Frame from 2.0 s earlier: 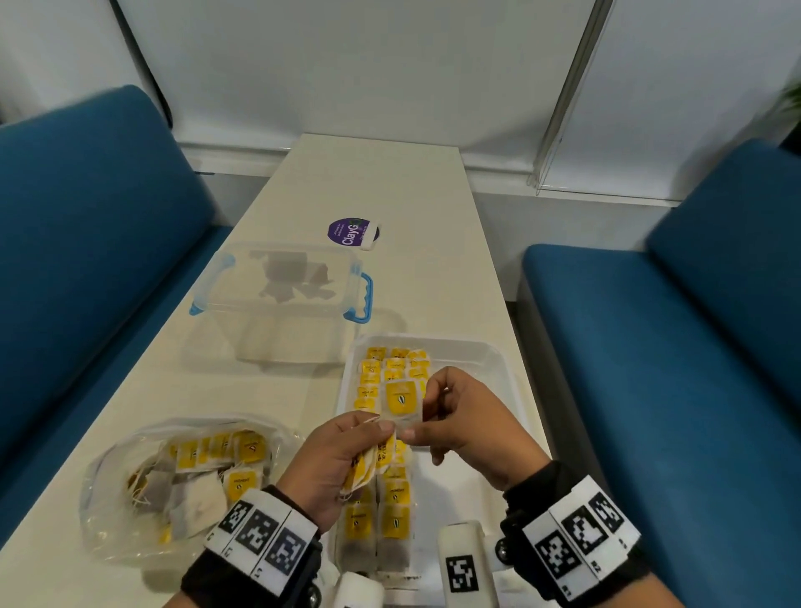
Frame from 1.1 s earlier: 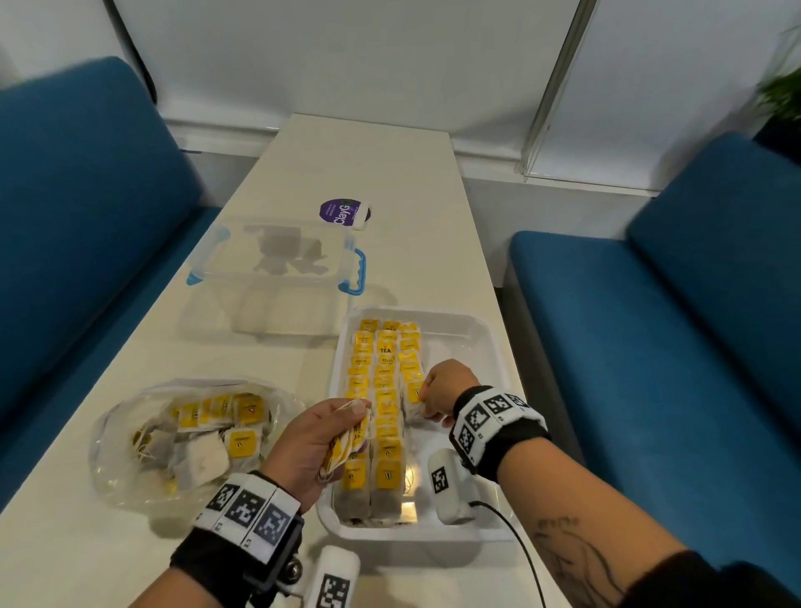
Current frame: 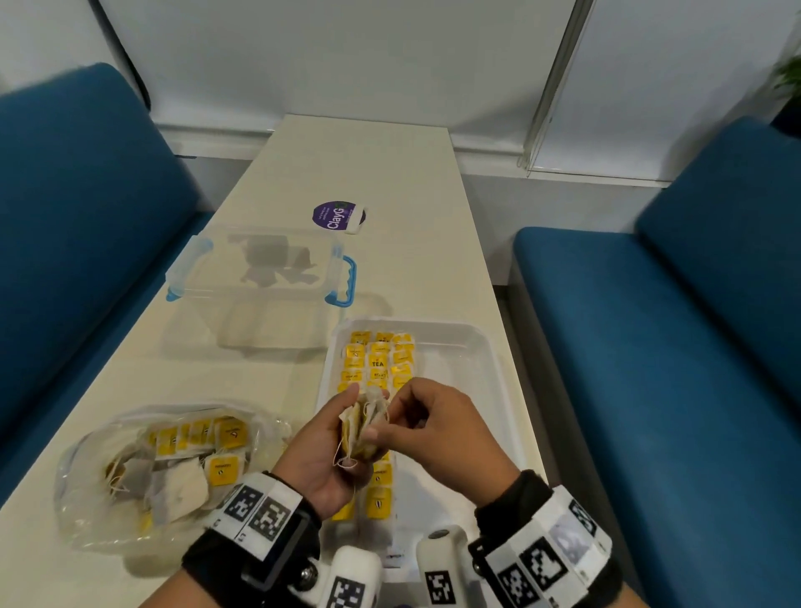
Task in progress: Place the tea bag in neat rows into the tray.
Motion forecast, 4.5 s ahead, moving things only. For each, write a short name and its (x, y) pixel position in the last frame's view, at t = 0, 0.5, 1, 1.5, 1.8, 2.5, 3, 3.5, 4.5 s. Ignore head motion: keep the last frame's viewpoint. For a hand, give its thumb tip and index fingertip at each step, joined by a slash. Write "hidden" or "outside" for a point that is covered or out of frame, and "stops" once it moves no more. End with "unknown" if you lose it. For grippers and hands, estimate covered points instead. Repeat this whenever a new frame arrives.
bunch of yellow-tagged tea bags: (359, 429) (359, 436) (349, 441) (358, 461) (366, 453) (367, 458) (350, 459) (339, 468) (363, 430)
yellow-tagged tea bag: hidden (376, 429) (407, 385) (398, 398) (401, 391) (395, 392) (416, 404) (405, 435) hidden
left hand: (365, 386)/(392, 396) (361, 386)/(390, 412) (366, 400)/(374, 405) (395, 429)/(384, 427) (390, 424)/(384, 417) (396, 419)/(392, 417) (372, 418)/(378, 416) (363, 425)/(372, 427) (362, 381)/(392, 401)
right hand: (364, 429)/(388, 420) (386, 424)/(363, 411) (405, 372)/(414, 377) (398, 377)/(406, 384) (410, 378)/(415, 380) (396, 387)/(408, 379) (426, 419)/(437, 405) (418, 434)/(411, 440) (407, 406)/(403, 401)

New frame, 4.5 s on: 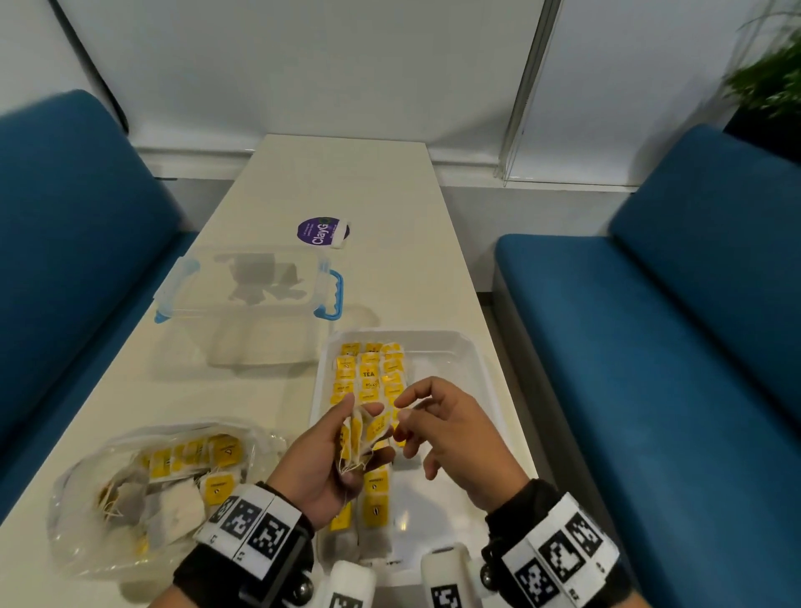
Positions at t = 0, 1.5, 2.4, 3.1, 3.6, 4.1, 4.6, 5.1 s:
bunch of yellow-tagged tea bags: (358, 438) (360, 458) (330, 487) (331, 488) (325, 476) (331, 467) (316, 473) (336, 518)
yellow-tagged tea bag: hidden (395, 400) (418, 458) (401, 452) (402, 460) hidden hidden hidden
yellow-tagged tea bag: hidden hidden hidden hidden hidden (343, 441) (376, 426) (375, 446)
left hand: (355, 390)/(384, 408) (387, 418)/(375, 433) (356, 436)/(360, 447) (356, 438)/(361, 450) (334, 421)/(357, 437) (327, 407)/(358, 423) (344, 420)/(347, 424) (386, 484)/(363, 486)
right hand: (399, 411)/(396, 407) (393, 432)/(418, 399) (437, 479)/(421, 466) (418, 481)/(402, 451) (424, 445)/(419, 423) (347, 443)/(353, 456) (390, 397)/(387, 401) (366, 419)/(371, 418)

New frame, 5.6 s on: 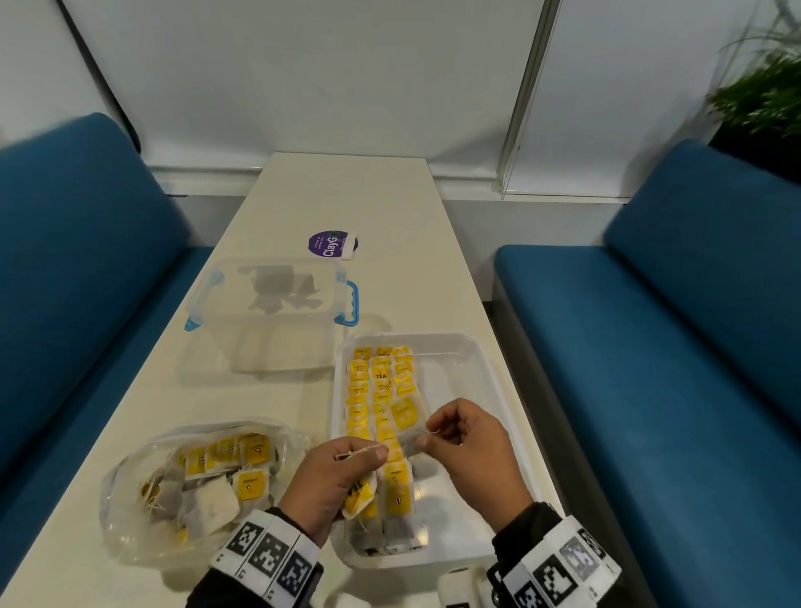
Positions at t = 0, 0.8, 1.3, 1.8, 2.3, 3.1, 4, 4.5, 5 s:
bunch of yellow-tagged tea bags: (359, 495) (347, 489) (362, 466) (370, 496) (375, 493) (356, 489) (366, 473) (350, 506) hidden
yellow-tagged tea bag: (408, 422) (422, 468) (428, 471) (428, 471) hidden hidden hidden hidden hidden
yellow-tagged tea bag: hidden hidden (373, 437) (406, 439) (407, 432) (424, 483) hidden hidden hidden
yellow-tagged tea bag marked TEA: hidden hidden hidden hidden hidden hidden (373, 470) (386, 447) (375, 452)
left hand: (394, 455)/(386, 459) (370, 445)/(375, 452) (381, 440)/(398, 444) (405, 463)/(401, 466) (410, 457)/(400, 445) (370, 449)/(371, 444) (363, 418)/(379, 443) (370, 444)/(372, 469) (387, 474)/(358, 480)
right hand: (416, 440)/(426, 430) (429, 481)/(428, 480) (422, 411)/(429, 396) (411, 419)/(418, 427) (405, 454)/(418, 422) (453, 490)/(431, 487) (356, 475)/(386, 487) (395, 428)/(392, 434) (373, 474)/(393, 440)

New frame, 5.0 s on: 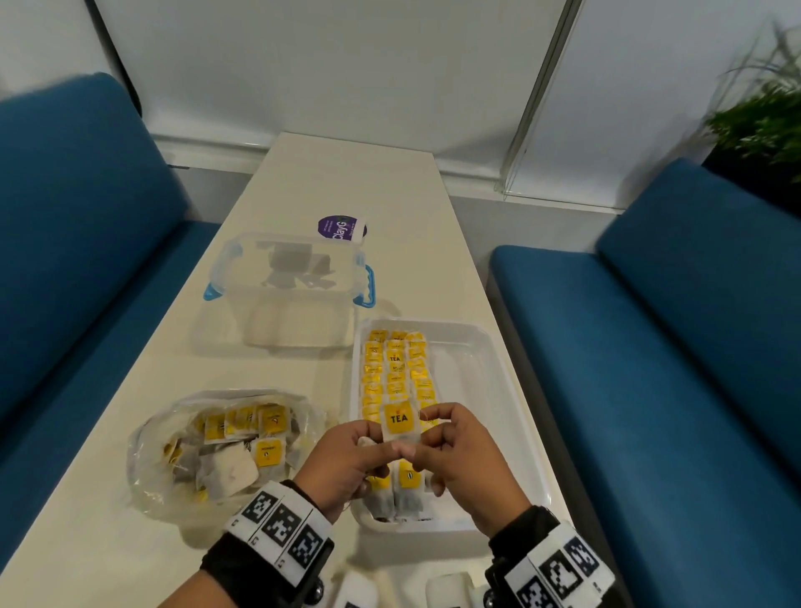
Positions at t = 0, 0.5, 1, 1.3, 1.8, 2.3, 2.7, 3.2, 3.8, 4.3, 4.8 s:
yellow-tagged tea bag marked TEA: (399, 424) (421, 436) (443, 469) (435, 476) (436, 478) stops
yellow-tagged tea bag: hidden hidden hidden hidden (393, 448) (393, 436) (446, 403) (425, 400) (457, 338) (435, 345) (437, 349)
left hand: (408, 445)/(382, 449) (433, 458)/(420, 454) (402, 438)/(409, 433) (398, 437)/(408, 435) (388, 404)/(417, 412) (375, 386)/(413, 389) (398, 408)/(413, 393) (418, 423)/(416, 405) (373, 401)/(389, 379) (344, 447)/(356, 393) (347, 443)/(354, 394)
right hand: (398, 444)/(416, 414) (430, 447)/(443, 435) (460, 470)/(450, 467) (453, 480)/(434, 479) (416, 450)/(404, 439) (389, 442)/(414, 450) (437, 391)/(450, 400) (416, 391)/(425, 391) (457, 352)/(474, 345) (449, 360)/(443, 348) (453, 349)/(444, 350)

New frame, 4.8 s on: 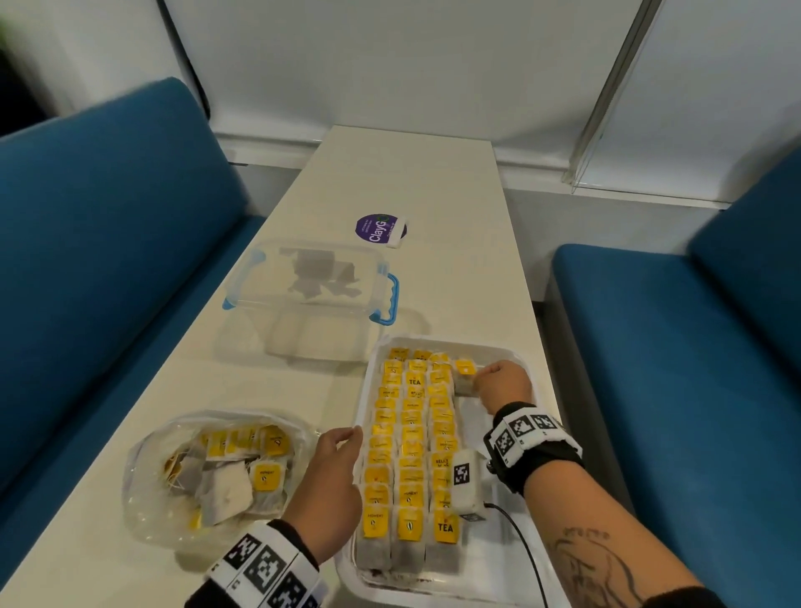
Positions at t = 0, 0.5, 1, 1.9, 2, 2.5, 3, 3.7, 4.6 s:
large bunch of yellow-tagged tea bags: hidden hidden hidden (197, 460) (203, 448) (235, 381) (360, 435) (401, 452) (389, 468)
left hand: (346, 479)/(361, 422) (184, 440)/(199, 432) (140, 505)/(186, 431) (152, 495)/(185, 438) (159, 484)/(179, 444) (159, 359)/(217, 344) (364, 377)/(389, 375) (396, 452)/(438, 445) (396, 448)/(447, 456)
right hand: (483, 376)/(473, 377) (269, 396)/(262, 396) (215, 471)/(236, 425) (194, 465)/(199, 447) (200, 454)/(198, 436) (237, 385)/(252, 372) (357, 451)/(339, 411) (438, 411)/(426, 403) (421, 445)/(423, 427)

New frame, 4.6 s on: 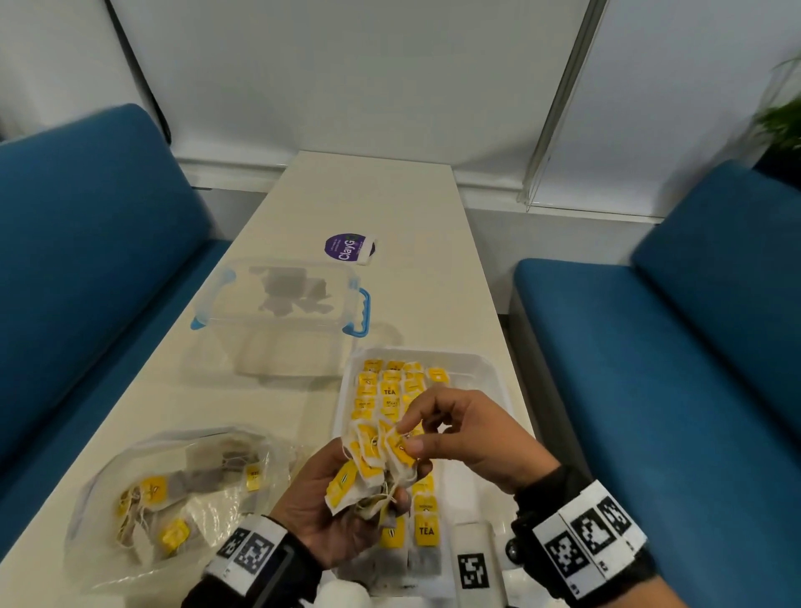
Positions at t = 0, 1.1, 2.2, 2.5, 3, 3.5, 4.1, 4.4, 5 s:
large bunch of yellow-tagged tea bags: (369, 469) (354, 466) (356, 451) (347, 449) (343, 451) (362, 459) (348, 465) (355, 467) (361, 456)
yellow-tagged tea bag: (400, 449) (418, 410) (436, 379) (442, 378) (439, 390) hidden hidden hidden (438, 388)
yellow-tagged tea bag: hidden hidden hidden hidden hidden (389, 434) (411, 404) (413, 412) (400, 434)
left hand: (375, 448)/(424, 454) (345, 472)/(393, 422) (350, 454)/(398, 424) (338, 454)/(390, 426) (344, 442)/(383, 429) (354, 462)/(403, 452) (341, 469)/(389, 435) (348, 473)/(394, 429) (364, 463)/(398, 431)
right hand: (399, 444)/(400, 426) (428, 377)/(432, 389) (445, 399)/(455, 375) (455, 386)/(459, 367) (450, 402)/(444, 396) (404, 420)/(396, 400) (415, 385)/(422, 392) (417, 391)/(422, 399) (394, 467)/(401, 429)

